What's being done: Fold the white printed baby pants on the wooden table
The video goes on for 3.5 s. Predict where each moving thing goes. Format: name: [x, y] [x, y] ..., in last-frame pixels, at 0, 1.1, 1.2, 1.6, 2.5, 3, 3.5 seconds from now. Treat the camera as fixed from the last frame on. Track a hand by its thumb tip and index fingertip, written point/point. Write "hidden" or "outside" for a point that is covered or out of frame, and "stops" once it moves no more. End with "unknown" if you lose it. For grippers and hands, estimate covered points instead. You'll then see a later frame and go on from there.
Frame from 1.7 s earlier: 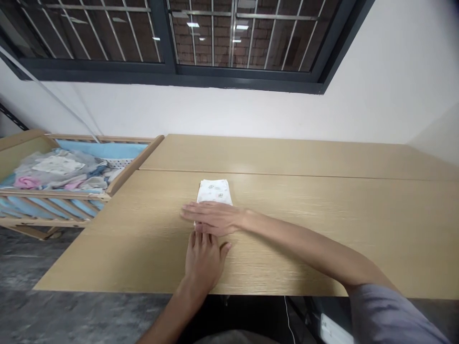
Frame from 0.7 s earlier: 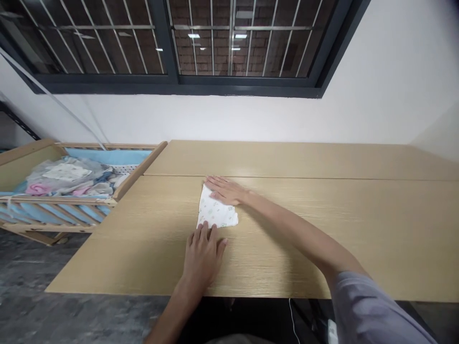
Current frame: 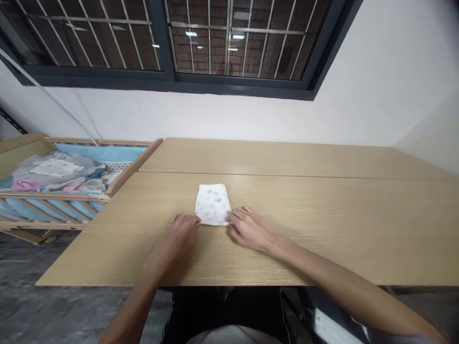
white printed baby pants: [213, 204] [214, 194] [214, 194] [214, 194] [215, 193] [216, 206] [214, 200]
left hand: [197, 224]/[200, 226] [213, 191]/[208, 178] [220, 197]/[211, 183] [219, 204]/[207, 188] [209, 201]/[201, 190] [211, 212]/[201, 208] [230, 235]/[219, 225]
right hand: [231, 224]/[227, 225] [216, 194]/[212, 181] [214, 204]/[208, 187] [219, 208]/[220, 188] [221, 181]/[221, 168] [214, 192]/[214, 184] [207, 230]/[193, 217]

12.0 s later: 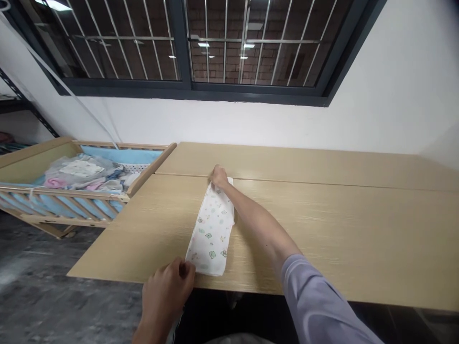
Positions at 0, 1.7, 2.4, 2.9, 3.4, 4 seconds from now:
white printed baby pants: [214, 227] [214, 226] [221, 228] [225, 215] [222, 203] [224, 199]
left hand: [185, 265]/[185, 279] [214, 296]/[215, 272] [196, 293]/[209, 287] [208, 218]/[212, 214] [214, 182]/[216, 181] [237, 237]/[223, 224]
right hand: [212, 179]/[212, 175] [215, 193]/[210, 183] [234, 298]/[223, 284] [236, 220]/[229, 216] [230, 183]/[229, 182] [208, 215]/[197, 203]

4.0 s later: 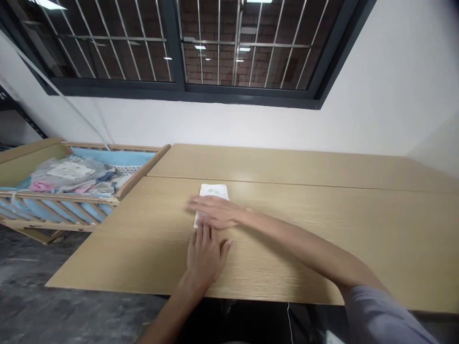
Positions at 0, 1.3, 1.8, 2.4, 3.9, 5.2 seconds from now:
white printed baby pants: [213, 202] [213, 202] [217, 211] [218, 201] [218, 201] [224, 209]
left hand: [228, 242]/[214, 228] [200, 230]/[205, 227] [200, 226]/[202, 230] [203, 193]/[204, 192] [219, 216]/[212, 198] [220, 211]/[212, 205]
right hand: [198, 220]/[188, 207] [220, 221]/[217, 213] [233, 226]/[228, 226] [230, 191]/[229, 188] [227, 215]/[224, 194] [224, 196]/[224, 189]

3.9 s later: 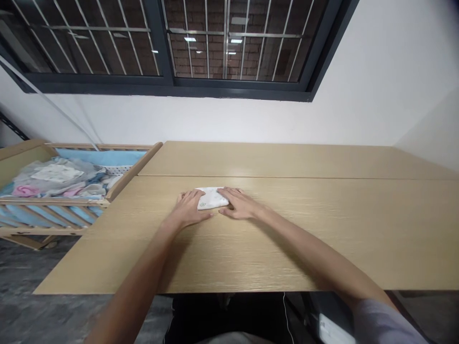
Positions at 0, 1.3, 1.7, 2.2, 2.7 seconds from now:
white printed baby pants: [212, 198] [218, 205] stops
left hand: [213, 212]/[206, 195] [214, 208]/[205, 201] [232, 225]/[219, 211] [231, 232]/[218, 214] [213, 217]/[211, 212]
right hand: [221, 211]/[217, 190] [218, 192]/[218, 185] [208, 203]/[197, 192] [211, 210]/[199, 202] [213, 186]/[210, 177]

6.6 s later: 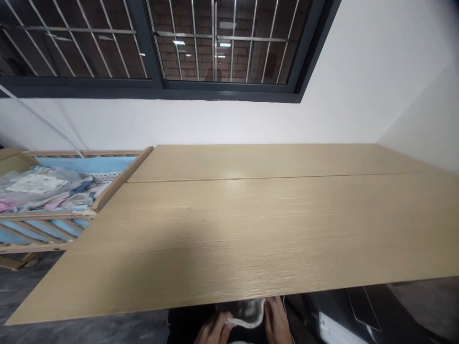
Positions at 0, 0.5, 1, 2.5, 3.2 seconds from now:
white printed baby pants: [247, 312] [257, 305] [222, 235] [220, 219] [200, 232]
left hand: [227, 323]/[234, 317] [206, 281]/[208, 275] [198, 179]/[189, 184] [281, 275]/[270, 280] [179, 271]/[175, 295]
right hand: [267, 304]/[260, 294] [314, 299]/[344, 302] [254, 186]/[250, 184] [241, 184]/[241, 182] [206, 176]/[206, 169]

